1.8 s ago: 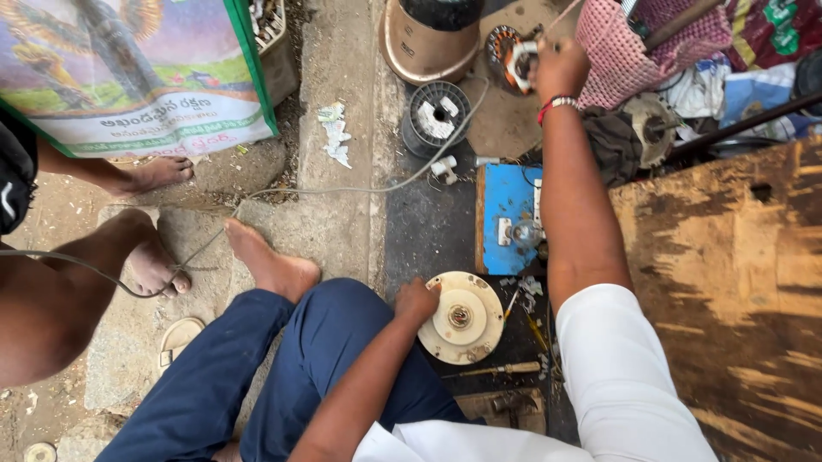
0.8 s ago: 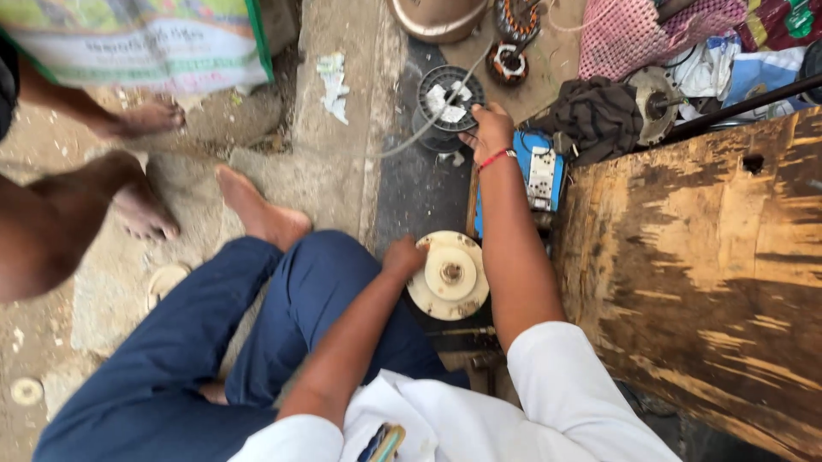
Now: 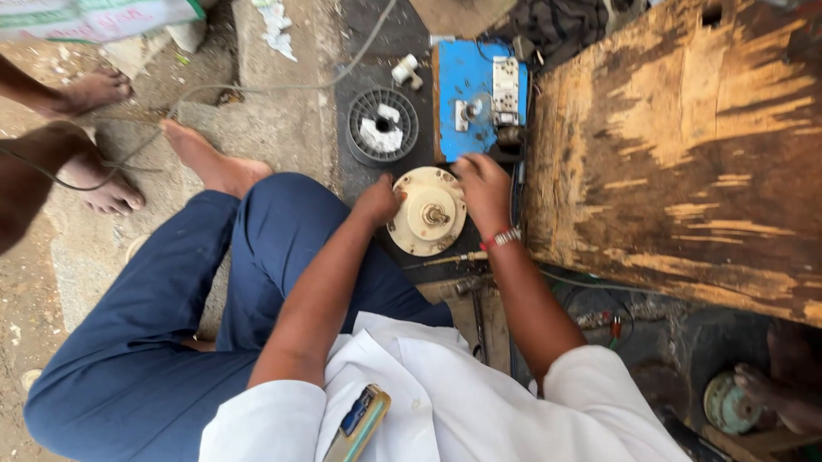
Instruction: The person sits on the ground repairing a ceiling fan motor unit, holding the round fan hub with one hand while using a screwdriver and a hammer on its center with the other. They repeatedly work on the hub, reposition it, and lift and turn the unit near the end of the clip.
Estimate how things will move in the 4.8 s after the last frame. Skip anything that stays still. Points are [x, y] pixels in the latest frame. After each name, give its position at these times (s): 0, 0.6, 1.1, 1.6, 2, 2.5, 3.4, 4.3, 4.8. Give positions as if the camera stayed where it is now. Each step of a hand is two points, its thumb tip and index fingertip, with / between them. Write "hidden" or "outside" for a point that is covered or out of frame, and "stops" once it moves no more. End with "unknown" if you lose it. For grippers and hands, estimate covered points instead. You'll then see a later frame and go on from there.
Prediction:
cream round ceiling fan motor hub: [428, 212] [428, 214] [433, 213] [446, 222] [369, 181] [328, 155] [327, 132] [351, 118] [360, 122]
shiny round metal centre cap: hidden hidden hidden hidden hidden [301, 167] [302, 132] [344, 107] [355, 116]
left hand: [406, 191]/[391, 176] [407, 194]/[392, 182] [419, 189]/[405, 191] [426, 170]/[469, 170] [318, 137]/[376, 134] [275, 116]/[310, 111] [286, 82]/[306, 91] [316, 74]/[289, 92] [315, 92]/[305, 106]
right hand: [459, 163]/[458, 159] [444, 223]/[445, 218] [455, 209]/[451, 209] [530, 212]/[519, 207] [448, 141]/[432, 139] [373, 128]/[361, 132] [371, 126]/[356, 115] [406, 136]/[386, 127] [412, 123]/[397, 120]

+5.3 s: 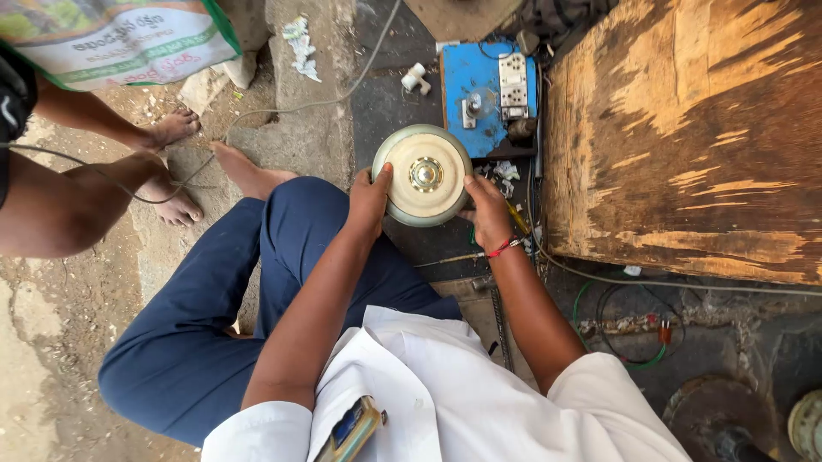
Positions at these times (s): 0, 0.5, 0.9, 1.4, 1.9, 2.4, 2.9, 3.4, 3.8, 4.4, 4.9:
right hand: [471, 178]/[462, 173] [417, 182]/[432, 151] [437, 181]/[408, 160] [421, 176]/[421, 138] [423, 175]/[418, 134] [423, 177]/[403, 150] [431, 174]/[395, 156] [430, 169]/[405, 126] [434, 173]/[409, 132] [421, 179]/[414, 137] [420, 177]/[408, 141]

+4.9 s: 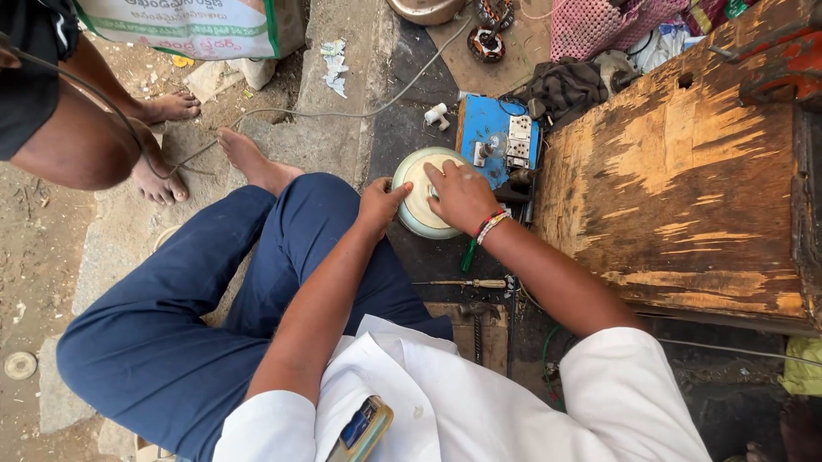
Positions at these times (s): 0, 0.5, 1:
shiny round metal centre cap: [438, 187] [439, 188] [493, 236]
right hand: [435, 200]/[430, 166] [436, 204]/[423, 168] [503, 252]/[501, 209]

